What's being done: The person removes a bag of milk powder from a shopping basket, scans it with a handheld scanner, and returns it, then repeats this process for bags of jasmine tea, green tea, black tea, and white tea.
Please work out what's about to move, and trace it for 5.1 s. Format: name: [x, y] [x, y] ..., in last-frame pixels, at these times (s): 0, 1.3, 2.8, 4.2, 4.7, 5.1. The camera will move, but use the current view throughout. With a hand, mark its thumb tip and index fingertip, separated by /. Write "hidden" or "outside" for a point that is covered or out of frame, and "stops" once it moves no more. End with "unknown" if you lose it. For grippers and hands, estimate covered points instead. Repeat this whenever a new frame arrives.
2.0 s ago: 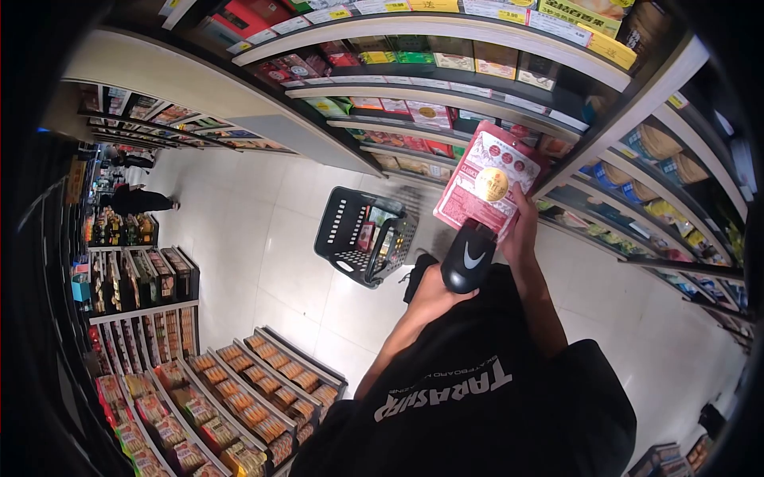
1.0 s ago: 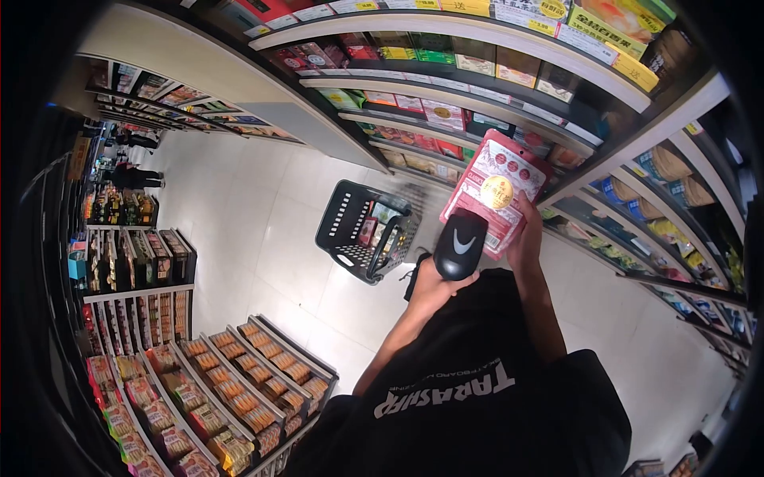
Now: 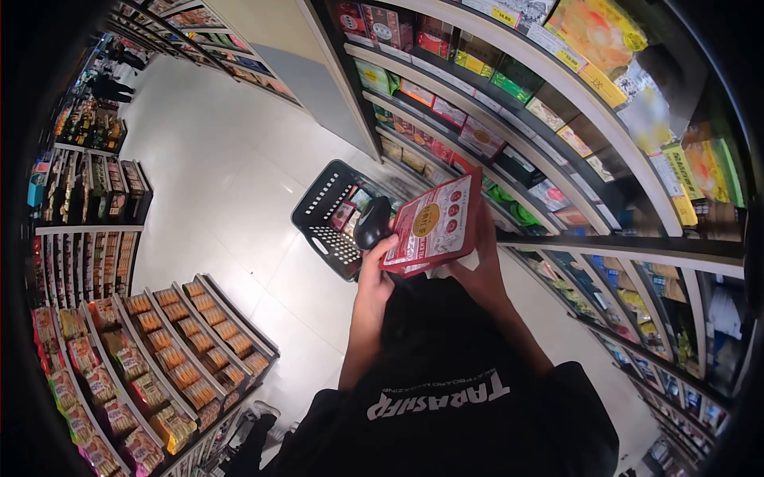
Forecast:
black handheld barcode scanner: [374, 224] [449, 133] [349, 198] [354, 247] [329, 242] [293, 239]
pink and white tea pouch: [431, 224] [470, 140] [480, 139] stops
green and white green tea pouch: [362, 200] [362, 200] [362, 200] [362, 205] [349, 210] [336, 204]
left hand: [394, 238]/[395, 227] [456, 129]/[465, 130] [364, 201]/[368, 203] [352, 257]/[347, 254] [334, 243]/[327, 245] [307, 235]/[305, 236]
right hand: [444, 260]/[484, 200] [486, 150]/[477, 130] [481, 164]/[506, 141] [355, 195]/[352, 193] [351, 201]/[352, 199] [347, 181]/[349, 180]

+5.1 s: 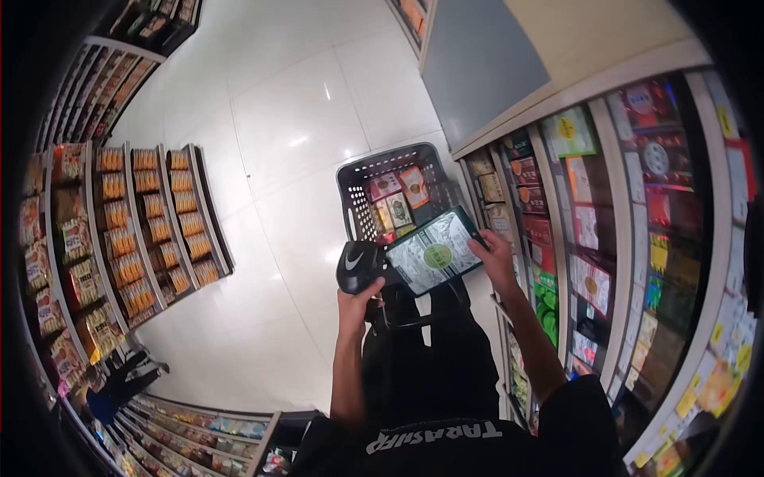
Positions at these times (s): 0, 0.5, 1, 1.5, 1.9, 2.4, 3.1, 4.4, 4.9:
black handheld barcode scanner: [359, 266] [479, 323] [557, 420] [562, 452] [563, 473] outside [553, 474] [567, 465] [567, 462]
green and white green tea pouch: [436, 253] [529, 346] [574, 425] [578, 441] [591, 444] [586, 452] [585, 448] [590, 444] [591, 440]
left hand: [383, 279]/[377, 271] [479, 362]/[482, 323] [539, 447]/[562, 410] [549, 467]/[571, 440] outside/[574, 459] outside/[566, 468] outside/[563, 462] [559, 472]/[575, 455] [559, 469]/[574, 453]
right hand: [470, 241]/[470, 238] [592, 356]/[592, 342] [605, 443]/[605, 430] [597, 460]/[599, 449] [566, 475]/[581, 459] outside/[571, 469] outside/[570, 469] [568, 473]/[575, 464] [569, 470]/[577, 459]

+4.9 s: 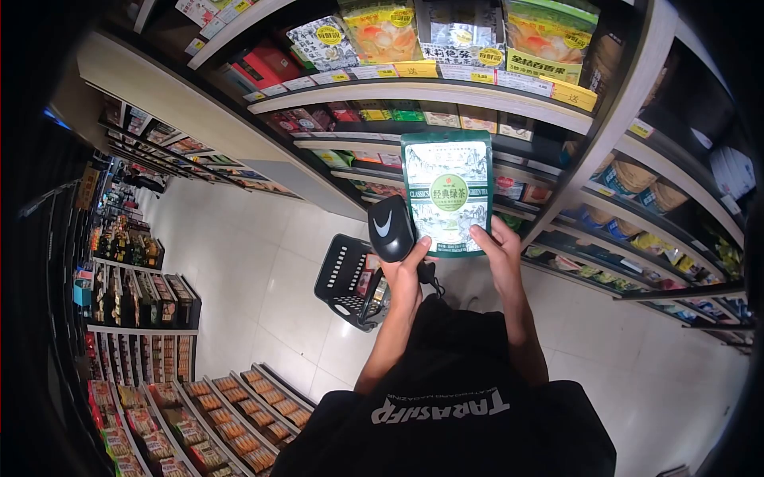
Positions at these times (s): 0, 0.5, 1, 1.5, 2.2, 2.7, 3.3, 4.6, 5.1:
black handheld barcode scanner: [390, 228] [422, 243] [396, 249] [367, 242] [386, 246] [392, 247] [402, 250] [425, 220] [388, 226]
green and white green tea pouch: [449, 194] [459, 185] [473, 196] [450, 208] [464, 213] [469, 216] [482, 227] [503, 231] [451, 223]
left hand: [428, 240]/[408, 219] [443, 251]/[426, 233] [431, 253]/[411, 239] [404, 251]/[395, 241] [424, 258]/[412, 246] [429, 261]/[415, 247] [438, 265]/[422, 250] [451, 249]/[444, 227] [410, 252]/[404, 230]
right hand: [474, 228]/[470, 214] [463, 232]/[473, 202] [495, 218]/[481, 204] [478, 220]/[469, 207] [488, 227]/[481, 216] [494, 230]/[488, 218] [513, 230]/[507, 215] [534, 217]/[533, 209] [467, 201]/[469, 194]

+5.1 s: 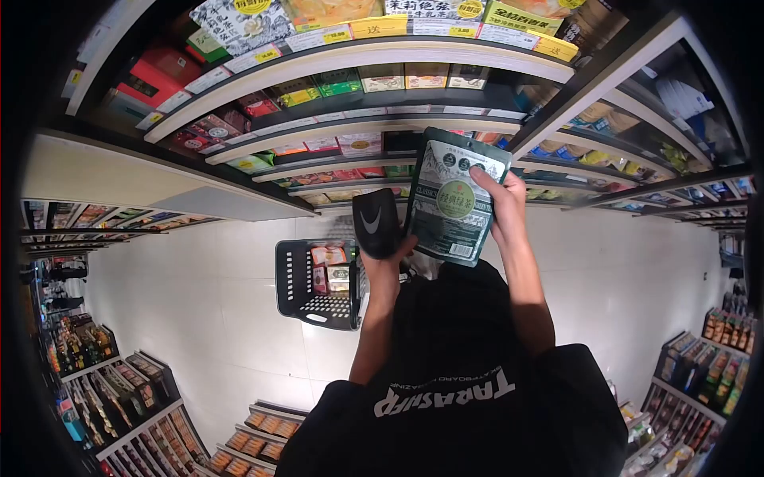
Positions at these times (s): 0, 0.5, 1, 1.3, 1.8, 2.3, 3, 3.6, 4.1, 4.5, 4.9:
black handheld barcode scanner: [376, 223] [337, 244] [331, 248] [394, 259] [432, 256] [362, 236] [375, 215] [383, 167] [387, 155] [374, 177] [349, 230]
green and white green tea pouch: [456, 199] [415, 201] [397, 181] [429, 164] [441, 166] [421, 208] [426, 233] [407, 149] [406, 144] stops
left hand: [414, 243]/[396, 221] [373, 252]/[353, 236] [367, 249]/[343, 237] [415, 279]/[396, 262] [443, 286]/[433, 264] [391, 245]/[381, 235] [387, 222]/[394, 220] [398, 165]/[396, 159] [390, 148]/[393, 144] [387, 169]/[388, 167] [366, 223]/[367, 225]
right hand: [475, 171]/[471, 163] [418, 178]/[417, 170] [414, 185]/[400, 178] [448, 174]/[436, 163] [458, 176]/[448, 167] [428, 231]/[429, 207] [459, 226]/[433, 214] [430, 165]/[417, 148] [409, 146]/[404, 132] [424, 159]/[422, 132] [404, 208]/[385, 188]

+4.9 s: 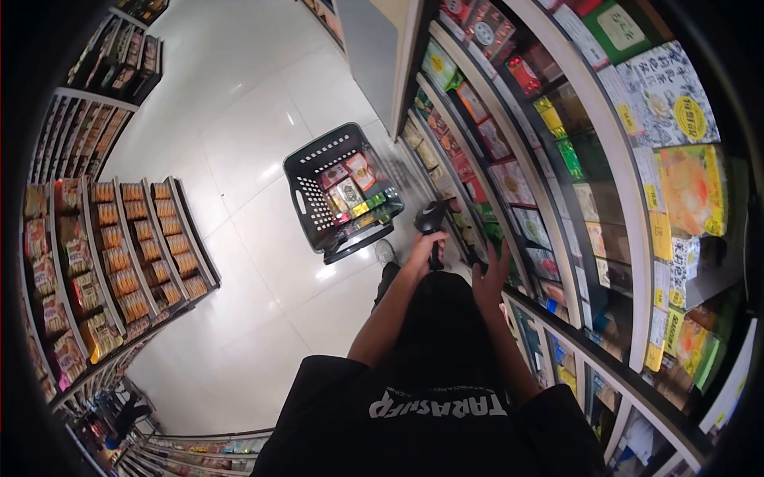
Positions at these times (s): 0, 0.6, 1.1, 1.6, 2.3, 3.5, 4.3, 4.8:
black handheld barcode scanner: [431, 218] [327, 224] [313, 217] [318, 215] [305, 222] [276, 231] [408, 319] [364, 342]
red and white rose black tea pouch: [333, 176] [333, 176] [333, 176] [333, 176] [333, 170] [383, 219] [525, 303] [489, 303]
left hand: [447, 234]/[444, 235] [343, 236]/[342, 241] [322, 227]/[320, 231] [321, 219]/[317, 217] [313, 220]/[312, 224] [323, 237]/[303, 225] [450, 343]/[439, 306] [408, 364]/[385, 325]
right hand: [479, 266]/[492, 242] [396, 213]/[394, 202] [369, 191]/[369, 190] [334, 185]/[335, 185] [340, 174]/[342, 174] [430, 240]/[427, 231] [522, 335]/[532, 311] [500, 339]/[507, 312]

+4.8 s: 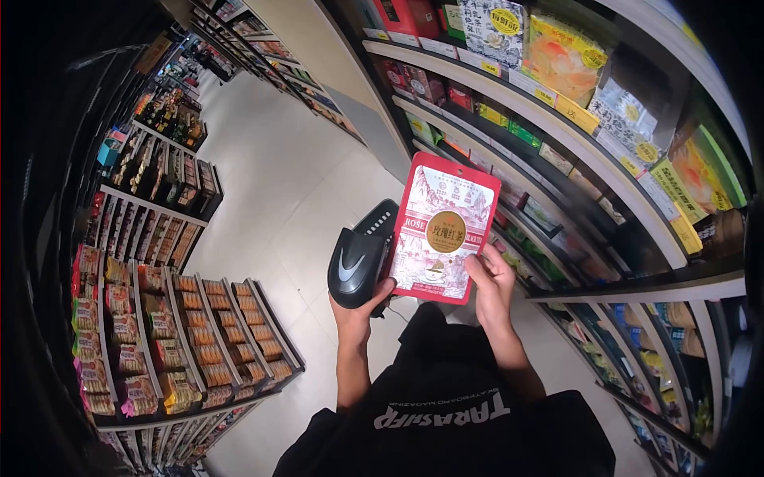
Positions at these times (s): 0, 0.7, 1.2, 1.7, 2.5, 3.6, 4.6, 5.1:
black handheld barcode scanner: [355, 267] [349, 288] [403, 262] [401, 257] [406, 259] [396, 268] [451, 302] [413, 268]
red and white rose black tea pouch: [444, 230] [425, 243] [488, 237] [496, 226] [488, 230] [476, 232] [506, 239] [504, 241]
left hand: [392, 285]/[370, 259] [383, 301]/[368, 288] [439, 288]/[428, 260] [444, 279]/[430, 254] [444, 278]/[430, 257] [430, 282]/[416, 264] [466, 294]/[450, 275] [445, 280]/[431, 256]
right hand: [468, 256]/[469, 237] [453, 264]/[449, 248] [526, 267]/[512, 251] [514, 287]/[518, 245] [506, 279]/[509, 250] [493, 279]/[498, 253] [528, 269]/[514, 248] [528, 270]/[513, 250]

